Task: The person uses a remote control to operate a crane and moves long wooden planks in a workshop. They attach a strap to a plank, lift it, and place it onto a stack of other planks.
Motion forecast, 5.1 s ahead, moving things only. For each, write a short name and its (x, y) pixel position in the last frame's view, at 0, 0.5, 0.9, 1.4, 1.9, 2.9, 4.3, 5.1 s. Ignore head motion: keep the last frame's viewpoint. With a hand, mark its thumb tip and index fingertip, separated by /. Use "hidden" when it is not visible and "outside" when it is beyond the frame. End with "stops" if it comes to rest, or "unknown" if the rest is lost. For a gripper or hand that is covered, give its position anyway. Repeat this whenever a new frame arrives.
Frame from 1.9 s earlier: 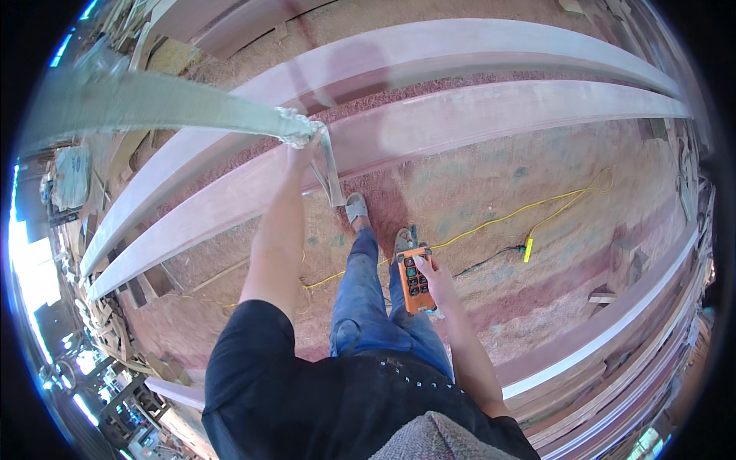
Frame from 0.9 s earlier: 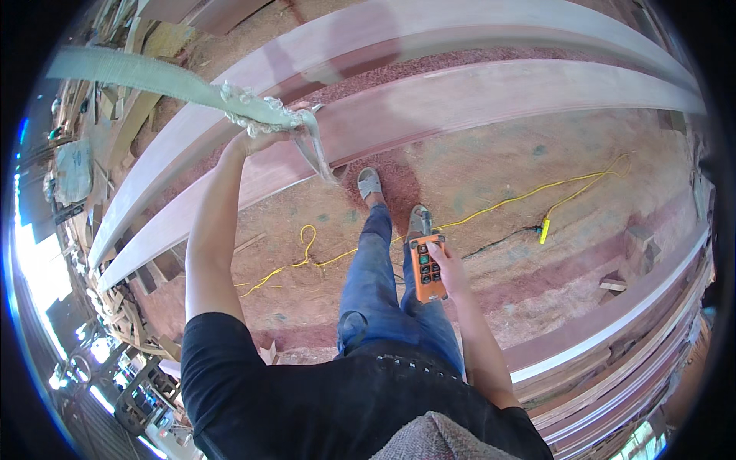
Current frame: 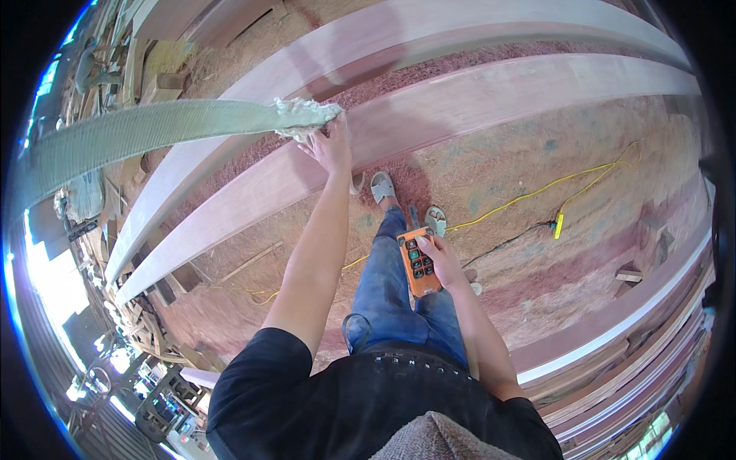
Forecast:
orange crane remote control: (420, 262) (428, 268) (441, 270) (436, 286) (453, 286) (473, 279) (488, 277) (488, 297)
pale green lifting strap: (224, 117) (217, 90) (213, 87) (229, 208) (222, 123) (287, 16) (263, 68) (264, 72)
long pinkish wooden plank: (379, 127) (379, 127) (379, 127) (379, 127) (379, 127) (379, 127) (379, 127) (350, 126)
left hand: (340, 118)/(309, 124) (343, 104)/(311, 103) (323, 103)/(322, 104) (352, 168)/(348, 160) (352, 143)/(336, 138) (356, 168)/(335, 155) (370, 245)/(365, 235) (294, 86)/(288, 88)
right hand: (421, 239)/(413, 243) (427, 247)/(420, 250) (440, 248)/(433, 254) (436, 267)/(430, 271) (456, 264)/(449, 269) (469, 253)/(458, 255) (484, 256)/(475, 256) (484, 281)/(481, 281)

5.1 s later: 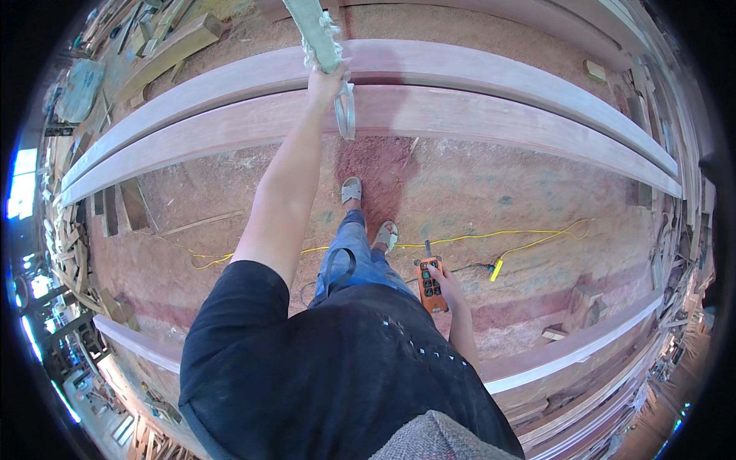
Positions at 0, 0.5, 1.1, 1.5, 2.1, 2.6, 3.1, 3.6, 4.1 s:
orange crane remote control: (431, 284) (427, 265) (423, 261) (420, 260) (408, 251) (408, 249) (414, 246) (413, 241) (414, 253)
pale green lifting strap: (322, 48) (320, 55) (312, 48) (298, 63) (269, 71) (276, 77) (276, 79) (296, 48) (306, 33)
long pinkish wooden plank: (368, 112) (372, 115) (376, 117) (378, 119) (399, 113) stops
left hand: (348, 65)/(340, 66) (345, 70)/(341, 71) (347, 74)/(339, 73) (354, 108)/(347, 100) (346, 111)/(343, 107) (373, 108)/(368, 106) (378, 112)/(372, 108) (379, 108)/(371, 104) (370, 96)/(367, 93)
right hand: (431, 266)/(426, 271) (431, 244)/(424, 249) (426, 244)/(420, 247) (425, 244)/(418, 246) (399, 256)/(406, 242) (397, 255)/(404, 241) (421, 233)/(414, 232) (423, 223)/(413, 229) (420, 234)/(412, 238)

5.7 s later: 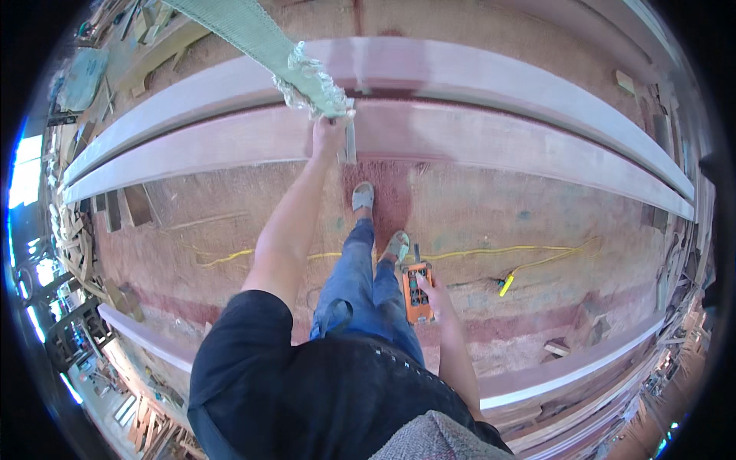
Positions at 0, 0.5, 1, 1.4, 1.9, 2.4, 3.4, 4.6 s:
orange crane remote control: (417, 292) (416, 290) (414, 291) (422, 292) (427, 295) (421, 294) (419, 291) (428, 281)
pale green lifting strap: (278, 55) (259, 90) (258, 148) (267, 115) (277, 56) (304, 34) (270, 41) outside
long pinkish wooden plank: (370, 130) (370, 130) (370, 130) (370, 130) (370, 130) (370, 130) (404, 119) (304, 118)
left hand: (349, 114)/(344, 113) (365, 123)/(360, 115) (381, 122)/(381, 112) (387, 123)/(381, 117) (382, 126)/(376, 117) (385, 112)/(380, 104) (347, 96)/(348, 91) (318, 79)/(307, 73)
right hand: (417, 275)/(413, 272) (420, 273)/(413, 271) (419, 275)/(413, 274) (434, 272)/(422, 276) (438, 273)/(425, 280) (429, 271)/(418, 280) (424, 268)/(412, 271) (425, 258)/(419, 265)

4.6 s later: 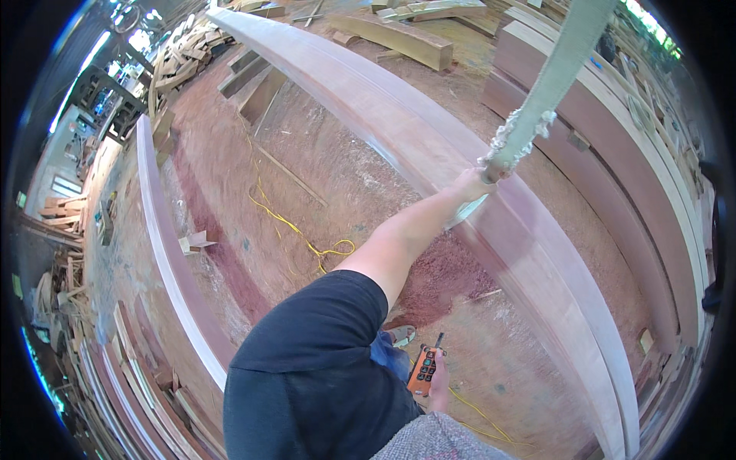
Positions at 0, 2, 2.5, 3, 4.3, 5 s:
orange crane remote control: (425, 369) (224, 100) (223, 88) (213, 58) (191, 47) (182, 54)
long pinkish wooden plank: (471, 201) (356, 53) (356, 53) (356, 53) (217, 12) (215, 14)
left hand: (495, 189)/(488, 177) (166, 170)/(167, 174) (170, 112)/(171, 115) (188, 59)/(189, 62) (224, 9)/(229, 6) (225, 11)/(230, 8)
right hand: (439, 352)/(428, 354) (219, 96)/(225, 102) (222, 83)/(222, 90) (215, 51)/(216, 57) (193, 44)/(195, 46) (183, 53)/(185, 54)

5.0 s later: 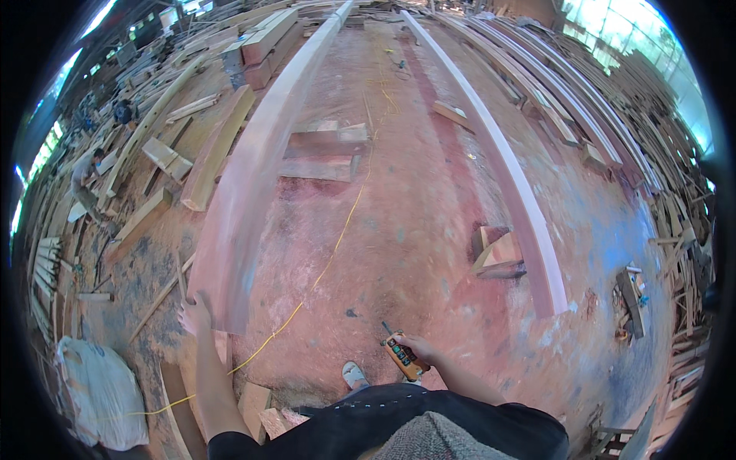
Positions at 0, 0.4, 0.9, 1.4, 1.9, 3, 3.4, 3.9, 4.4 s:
orange crane remote control: (404, 356) (412, 356) (412, 352) (412, 355) (435, 317) (446, 376) (463, 370) (468, 373) (470, 377)
long pinkish wooden plank: (255, 149) (263, 144) (256, 140) (250, 131) (248, 150) (254, 177) (259, 173) (260, 172) (284, 162)
left hand: (196, 294)/(182, 299) (200, 292)/(185, 298) (195, 284)/(183, 284) (184, 273)/(174, 273) (174, 268)/(164, 267) (205, 291)/(193, 291) (207, 289)/(196, 289) (216, 290)/(203, 289) (224, 279)/(206, 282)
right hand: (397, 336)/(392, 346) (408, 335)/(403, 346) (410, 331)/(403, 342) (413, 335)/(404, 345) (438, 306)/(428, 306) (446, 388)/(440, 386) (459, 375)/(458, 372) (466, 379)/(464, 379) (464, 381)/(464, 377)

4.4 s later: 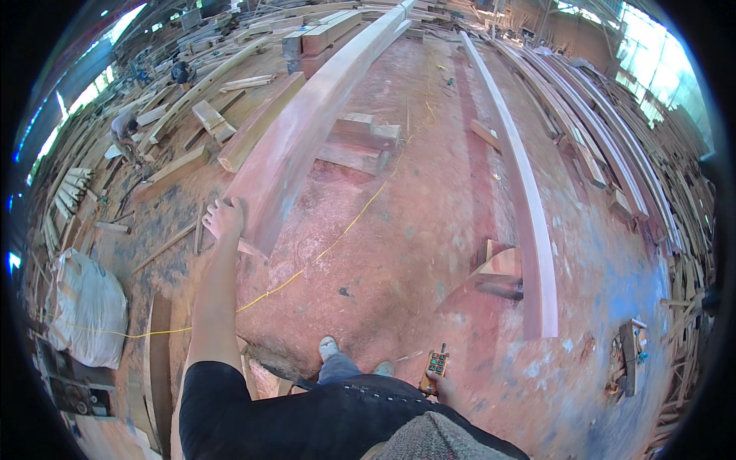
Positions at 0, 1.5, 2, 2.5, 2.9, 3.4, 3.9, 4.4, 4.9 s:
orange crane remote control: (435, 370) (404, 412) (379, 436) (386, 434) (421, 437) (510, 426) hidden hidden hidden
long pinkish wooden plank: (307, 121) (354, 130) (392, 134) (451, 174) (495, 166) (528, 175) (570, 173) (596, 183) (618, 205)
left hand: (233, 199)/(219, 201) (364, 231)/(351, 204) (407, 250)/(411, 227) (451, 278)/(455, 261) (484, 291)/(487, 270) (511, 289)/(515, 271) (545, 292)/(550, 274) (576, 286)/(579, 272) (601, 283)/(603, 271)
right hand: (427, 372)/(429, 369) (395, 409)/(404, 411) (372, 430)/(374, 432) (378, 429)/(385, 436) (413, 434)/(417, 438) (504, 422)/(501, 424) (545, 394)/(545, 397) (569, 385)/(568, 387) (587, 386)/(586, 388)

